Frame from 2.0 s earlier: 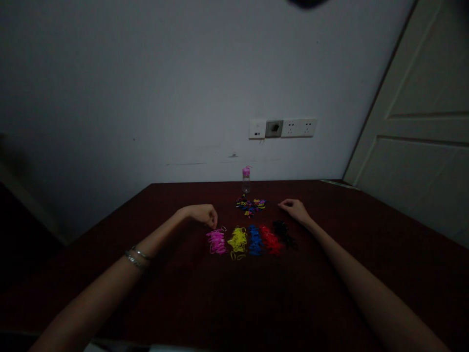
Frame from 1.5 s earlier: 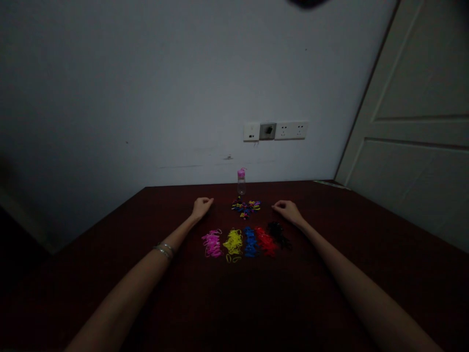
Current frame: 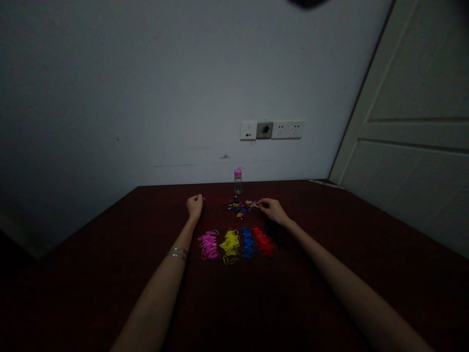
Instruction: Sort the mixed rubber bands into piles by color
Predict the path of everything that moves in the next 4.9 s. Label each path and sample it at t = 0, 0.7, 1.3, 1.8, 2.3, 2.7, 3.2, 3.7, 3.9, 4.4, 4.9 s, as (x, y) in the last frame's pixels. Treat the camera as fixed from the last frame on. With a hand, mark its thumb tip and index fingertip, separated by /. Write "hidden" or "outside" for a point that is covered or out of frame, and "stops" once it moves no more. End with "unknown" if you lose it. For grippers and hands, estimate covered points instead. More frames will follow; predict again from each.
yellow rubber band: (255, 204) (234, 229) hidden hidden hidden hidden hidden hidden hidden hidden hidden
yellow rubber band: hidden hidden hidden (238, 214) (233, 210) (226, 213) (230, 230) hidden hidden hidden hidden
left hand: (200, 196)/(204, 200) (202, 196)/(206, 198) (234, 212)/(235, 213) (236, 216)/(237, 217) (233, 211)/(233, 214) (228, 212)/(228, 214) (232, 232)/(227, 231) (227, 208)/(221, 213) (219, 192)/(218, 200) (211, 186)/(215, 196) (212, 188)/(217, 197)
right hand: (260, 206)/(256, 205) (240, 227)/(233, 229) (268, 205)/(265, 205) (274, 207)/(271, 205) (274, 208)/(270, 206) (274, 208)/(270, 206) (274, 208)/(270, 206) (274, 208)/(270, 207) (274, 208)/(270, 207) (272, 208)/(268, 207) (255, 213)/(252, 211)

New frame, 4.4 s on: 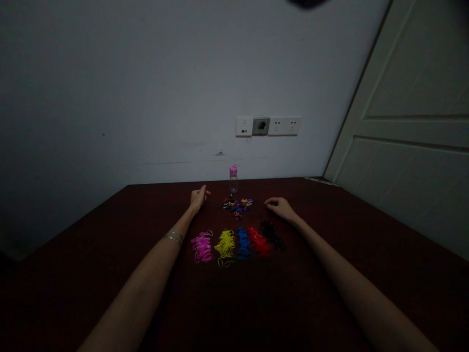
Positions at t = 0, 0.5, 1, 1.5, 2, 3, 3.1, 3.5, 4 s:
black rubber band: hidden hidden (250, 206) (258, 207) (265, 219) hidden hidden hidden hidden
pink rubber band: hidden hidden hidden hidden hidden (234, 211) (234, 210) (230, 214) (222, 222)
left hand: (205, 185)/(210, 194) (206, 186)/(211, 195) (206, 187)/(211, 195) (227, 197)/(226, 201) (229, 212)/(233, 212) (232, 209)/(233, 211) (231, 208)/(233, 209) (224, 215)/(227, 216) (219, 224)/(222, 223)
right hand: (268, 206)/(264, 205) (251, 212)/(247, 209) (253, 208)/(249, 207) (261, 207)/(258, 208) (270, 219)/(266, 218) (270, 206)/(269, 209) (270, 206)/(269, 209) (272, 205)/(270, 207) (271, 204)/(267, 206)

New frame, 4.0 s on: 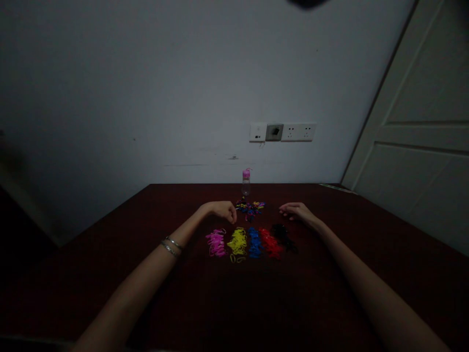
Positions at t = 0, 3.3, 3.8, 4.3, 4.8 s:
left hand: (232, 224)/(234, 223) (215, 197)/(218, 202) (217, 199)/(219, 204) (237, 215)/(240, 213) (245, 218)/(248, 220)
right hand: (283, 209)/(280, 210) (281, 204)/(271, 198) (292, 213)/(292, 204) (292, 213)/(290, 208) (292, 214)/(290, 209)

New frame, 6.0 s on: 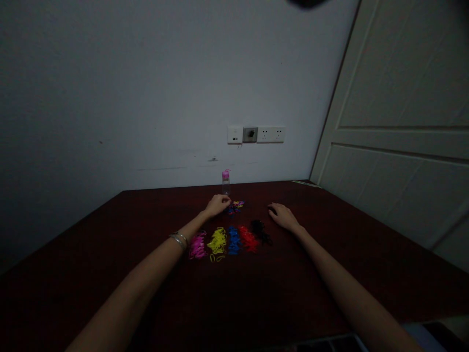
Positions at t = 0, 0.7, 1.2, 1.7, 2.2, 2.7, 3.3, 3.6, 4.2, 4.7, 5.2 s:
red rubber band: hidden hidden hidden (236, 211) (237, 207) (244, 223) hidden hidden hidden hidden hidden
left hand: (230, 202)/(231, 203) (193, 198)/(197, 201) (193, 199)/(197, 201) (194, 199)/(198, 202) (195, 200)/(198, 202) (195, 199)/(198, 202) (197, 199)/(199, 202) (199, 201)/(199, 202) (232, 215)/(234, 213) (233, 216)/(233, 218) (234, 216)/(232, 219)
right hand: (270, 211)/(268, 207) (270, 210)/(268, 206) (239, 213)/(235, 211) (236, 213)/(234, 212) (238, 208)/(237, 208) (246, 224)/(244, 223) (267, 212)/(266, 207) stops

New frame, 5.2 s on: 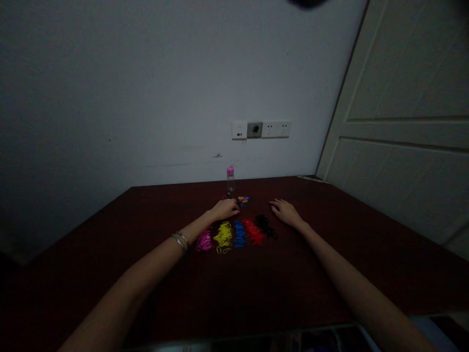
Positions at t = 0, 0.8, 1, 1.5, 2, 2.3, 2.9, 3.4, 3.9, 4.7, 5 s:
blue rubber band: hidden hidden hidden hidden hidden hidden hidden (245, 205) (244, 205) (240, 219) hidden
left hand: (238, 212)/(237, 214) (234, 201)/(236, 202) (233, 204)/(234, 205) (235, 220)/(237, 222) (219, 199)/(219, 204) (201, 192)/(203, 198) (199, 195)/(203, 200) stops
right hand: (272, 207)/(269, 203) (272, 207)/(270, 203) (272, 207)/(270, 203) (272, 207)/(270, 203) (272, 207)/(270, 203) (272, 207)/(270, 203) (266, 205)/(263, 203) (247, 207)/(245, 207) (247, 205)/(248, 207) (243, 217)/(242, 221) (246, 212)/(244, 214)

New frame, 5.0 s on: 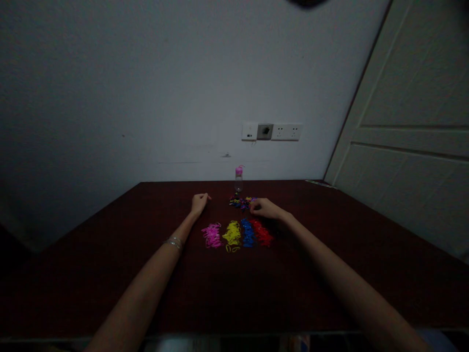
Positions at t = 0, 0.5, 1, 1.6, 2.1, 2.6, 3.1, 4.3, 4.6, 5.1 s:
black rubber band: hidden hidden hidden (241, 212) (239, 211) (255, 209) (266, 218) hidden hidden hidden
left hand: (207, 195)/(211, 199) (210, 195)/(212, 198) (239, 206)/(237, 208) (241, 212)/(240, 213) (238, 211)/(240, 211) (253, 209)/(255, 210) (264, 217)/(266, 218) (208, 193)/(208, 197) stops
right hand: (253, 212)/(251, 215) (273, 208)/(270, 204) (273, 208)/(269, 204) (273, 208)/(269, 204) (273, 208)/(269, 204) (272, 208)/(268, 204) (272, 208)/(268, 203) (272, 208)/(268, 205) (255, 209)/(250, 207) (246, 210)/(243, 210)

